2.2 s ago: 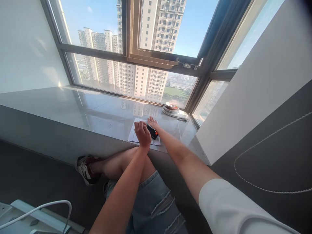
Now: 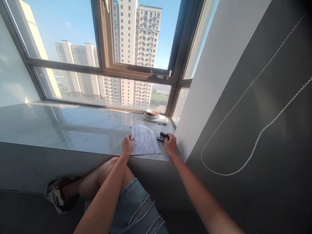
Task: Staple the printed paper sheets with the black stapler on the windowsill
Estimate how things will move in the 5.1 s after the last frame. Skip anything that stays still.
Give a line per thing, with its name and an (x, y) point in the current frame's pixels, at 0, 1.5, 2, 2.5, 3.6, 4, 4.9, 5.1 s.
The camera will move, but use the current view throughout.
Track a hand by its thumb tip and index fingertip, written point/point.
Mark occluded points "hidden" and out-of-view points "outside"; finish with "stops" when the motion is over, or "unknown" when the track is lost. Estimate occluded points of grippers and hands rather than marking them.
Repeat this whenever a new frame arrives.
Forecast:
black stapler: (163, 137) (157, 139) (158, 140) (164, 138) (149, 141) (149, 140) (150, 139) (148, 141)
left hand: (134, 138)/(133, 137) (135, 141)/(134, 138) (135, 141)/(134, 137) (137, 143)/(139, 142) (134, 136)/(137, 138) (135, 134)/(136, 134) (135, 133)/(135, 132) (140, 134)/(138, 133)
right hand: (168, 138)/(167, 134) (160, 140)/(154, 136) (161, 143)/(153, 139) (167, 139)/(167, 133) (157, 139)/(155, 140) (150, 145)/(152, 140) (150, 142)/(153, 138) (148, 144)/(152, 140)

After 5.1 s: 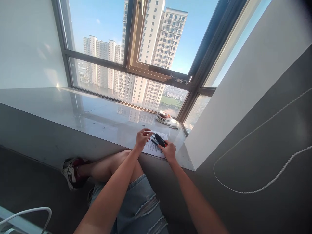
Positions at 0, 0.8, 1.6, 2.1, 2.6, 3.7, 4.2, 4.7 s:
left hand: (154, 132)/(151, 131) (152, 129)/(151, 131) (138, 128)/(141, 125) (140, 131)/(143, 132) (146, 133)/(151, 132) (152, 136)/(155, 136) stops
right hand: (159, 143)/(162, 141) (175, 131)/(174, 132) (174, 144)/(173, 145) (174, 142)/(172, 143) (158, 145)/(159, 140) stops

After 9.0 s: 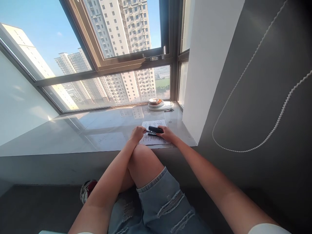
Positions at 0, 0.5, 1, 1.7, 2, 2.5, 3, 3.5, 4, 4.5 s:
left hand: (145, 132)/(147, 131) (144, 129)/(146, 128) (138, 125)/(140, 124) (145, 124)/(145, 124) (144, 125)/(144, 127) (144, 126)/(146, 124) (145, 123)/(147, 123) (144, 125)/(147, 124) (145, 128)/(149, 126) (147, 131)/(150, 128)

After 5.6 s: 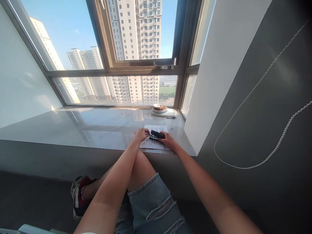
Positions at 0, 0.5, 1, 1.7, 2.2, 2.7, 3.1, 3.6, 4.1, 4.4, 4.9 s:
black stapler: (157, 135) (157, 135) (157, 135) (162, 141) (137, 140) (137, 140) (137, 140) (137, 140) (147, 137) (150, 135) (146, 142)
printed paper sheets: (155, 139) (155, 139) (155, 139) (169, 140) (171, 141) (154, 139) (140, 139) (159, 138) (160, 139) (160, 134) (157, 130)
left hand: (148, 136)/(150, 135) (143, 136)/(144, 133) (151, 135)/(151, 134) (144, 134)/(146, 135) (144, 133)/(147, 134) (144, 125)/(148, 127) (141, 126)/(145, 127) (150, 136)/(154, 138) (158, 150)/(159, 145) (156, 140)/(156, 143) (153, 137)/(155, 136)
right hand: (158, 139)/(158, 136) (157, 139)/(158, 137) (157, 139)/(159, 137) (171, 143)/(172, 138) (175, 128)/(175, 126) (154, 128)/(154, 124) (145, 129)/(145, 123) (162, 128)/(161, 124) (160, 136)/(159, 131) (169, 131)/(168, 126) (173, 137)/(173, 130)

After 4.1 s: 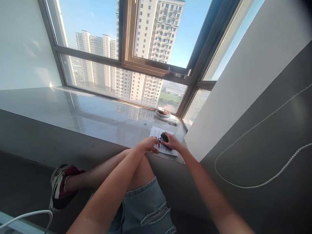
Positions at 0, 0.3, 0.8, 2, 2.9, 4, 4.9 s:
black stapler: (164, 138) (172, 138) (174, 144) (166, 148) (165, 151) (171, 140) (169, 138)
printed paper sheets: (162, 142) (163, 138) (161, 133) (157, 133) (156, 134) (156, 144) (155, 144)
left hand: (158, 153)/(160, 148) (157, 143)/(157, 146) (155, 139)/(157, 139) (163, 144)/(163, 145) (164, 144)/(166, 147) (166, 148)/(165, 142) (164, 144)/(165, 139)
right hand: (162, 140)/(162, 135) (173, 137)/(173, 132) (177, 144)/(178, 136) (169, 144)/(170, 142) (169, 138)/(169, 143) (171, 139)/(168, 137) (168, 137)/(165, 133)

